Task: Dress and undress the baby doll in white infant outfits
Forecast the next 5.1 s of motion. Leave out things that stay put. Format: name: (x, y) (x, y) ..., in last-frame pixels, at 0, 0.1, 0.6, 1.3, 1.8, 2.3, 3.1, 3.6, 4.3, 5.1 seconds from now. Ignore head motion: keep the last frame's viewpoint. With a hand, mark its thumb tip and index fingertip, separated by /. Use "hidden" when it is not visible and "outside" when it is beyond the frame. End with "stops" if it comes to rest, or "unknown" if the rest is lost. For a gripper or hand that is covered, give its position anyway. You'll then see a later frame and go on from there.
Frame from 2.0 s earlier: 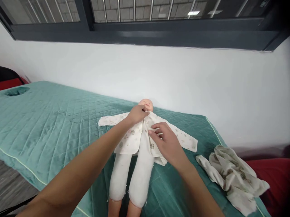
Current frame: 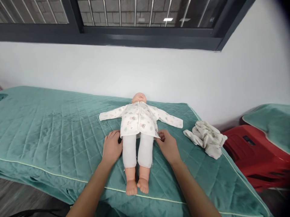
white printed baby shirt: (140, 119) (139, 119) (140, 121) (141, 120) (148, 113) (147, 114) (147, 114) (147, 114) (146, 110) (145, 108)
baby doll: (139, 131) (139, 131) (139, 131) (140, 131) (147, 121) (146, 114) stops
left hand: (122, 137)/(124, 135) (120, 136)/(122, 136) (118, 138)/(118, 139) (128, 111)/(133, 112) (137, 106)/(141, 107) unknown
right hand: (157, 136)/(157, 134) (158, 137)/(159, 135) (160, 140)/(158, 132) (158, 117)/(155, 114) (163, 110)/(157, 107) (165, 110)/(164, 110) (172, 110)/(173, 111) unknown

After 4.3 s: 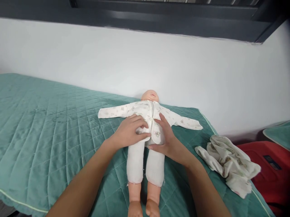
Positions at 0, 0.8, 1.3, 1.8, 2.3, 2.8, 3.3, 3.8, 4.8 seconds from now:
white printed baby shirt: (149, 119) (149, 116) (149, 120) (149, 120) (148, 120) (148, 120) (148, 120) (149, 120) (148, 126)
left hand: (149, 133)/(148, 129) (129, 111)/(127, 113) (118, 110)/(114, 110) (131, 112)/(129, 112) (125, 113)/(126, 113) (123, 117)/(125, 112) (124, 118)/(127, 112) (129, 116)/(133, 111) (121, 151)/(124, 146)
right hand: (150, 146)/(155, 120) (171, 123)/(173, 125) unknown

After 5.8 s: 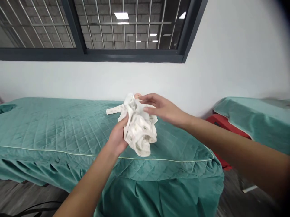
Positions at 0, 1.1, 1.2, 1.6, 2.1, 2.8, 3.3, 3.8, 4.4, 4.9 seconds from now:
white printed baby pants: (138, 125) (141, 128) (143, 124) (131, 117) (135, 123) (136, 128) (138, 129) (140, 135) (145, 138) (143, 145)
left hand: (133, 113)/(139, 112) (127, 94)/(129, 92) (127, 92)/(127, 90) (122, 89)/(123, 87) (121, 97)/(133, 105) (140, 107)/(143, 108) (141, 118)/(144, 115) (142, 128)/(145, 122) (148, 132)/(149, 131) (146, 133)/(145, 134)
right hand: (145, 109)/(142, 100) (143, 85)/(137, 89) (146, 89)/(141, 94) (143, 114)/(141, 114) (141, 95)/(140, 99) (142, 113)/(139, 118) (142, 119)/(137, 122) (146, 110)/(139, 112) (150, 117)/(143, 120) (147, 138)/(143, 138)

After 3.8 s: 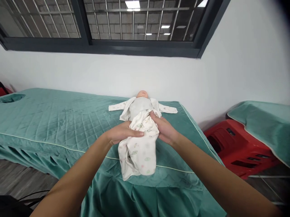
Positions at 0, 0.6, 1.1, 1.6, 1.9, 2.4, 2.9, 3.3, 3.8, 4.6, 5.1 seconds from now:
white printed baby pants: (140, 142) (145, 144) (143, 150) (142, 149) (145, 142) (143, 128) (140, 128) (139, 126) (138, 126) (138, 126) (140, 125)
left hand: (144, 132)/(148, 125) (150, 137)/(152, 135) (148, 136)/(147, 137) (152, 137)/(151, 136) (153, 123)/(154, 125) (153, 110)/(151, 113) (144, 111)/(144, 112) (141, 110)/(140, 112) (138, 111)/(136, 111) (138, 111)/(139, 114) (139, 112)/(141, 114)
right hand: (150, 111)/(142, 112) (154, 119)/(146, 121) (148, 142)/(144, 141) (152, 137)/(150, 134) (159, 129)/(155, 127) unknown

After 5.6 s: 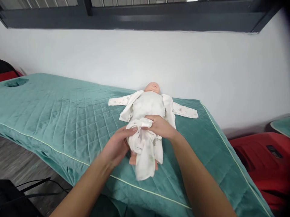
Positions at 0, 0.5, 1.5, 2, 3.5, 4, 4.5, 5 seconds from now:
white printed baby pants: (144, 143) (149, 155) (142, 149) (142, 138) (143, 137) (144, 132) stops
left hand: (139, 127)/(144, 130) (140, 169)/(137, 158) (127, 137)/(128, 136) (129, 120)/(133, 117) (148, 110)/(150, 112) (145, 106)/(140, 110) (139, 106)/(136, 109) (136, 112)/(136, 112)
right hand: (141, 127)/(141, 126) (148, 132)/(141, 133) (143, 134)/(145, 133) (145, 125)/(142, 126) (149, 126)/(152, 125) (159, 109)/(160, 113) (163, 114)/(163, 112) (161, 120)/(163, 122)

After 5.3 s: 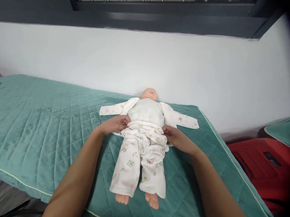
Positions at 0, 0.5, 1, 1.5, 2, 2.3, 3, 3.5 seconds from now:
white printed baby pants: (141, 153) (141, 153) (147, 152) stops
left hand: (130, 129)/(129, 125) (131, 127)/(131, 125) (132, 126)/(139, 118) (132, 131)/(140, 120) (132, 128)/(139, 120) (133, 128)/(141, 119) (134, 126)/(136, 126) (134, 124)/(136, 124)
right hand: (161, 136)/(162, 136) (160, 136)/(160, 133) (163, 131)/(159, 123) (161, 136)/(157, 122) (165, 134)/(164, 131) (166, 135)/(164, 131) (162, 130)/(163, 128) (161, 128)/(158, 122)

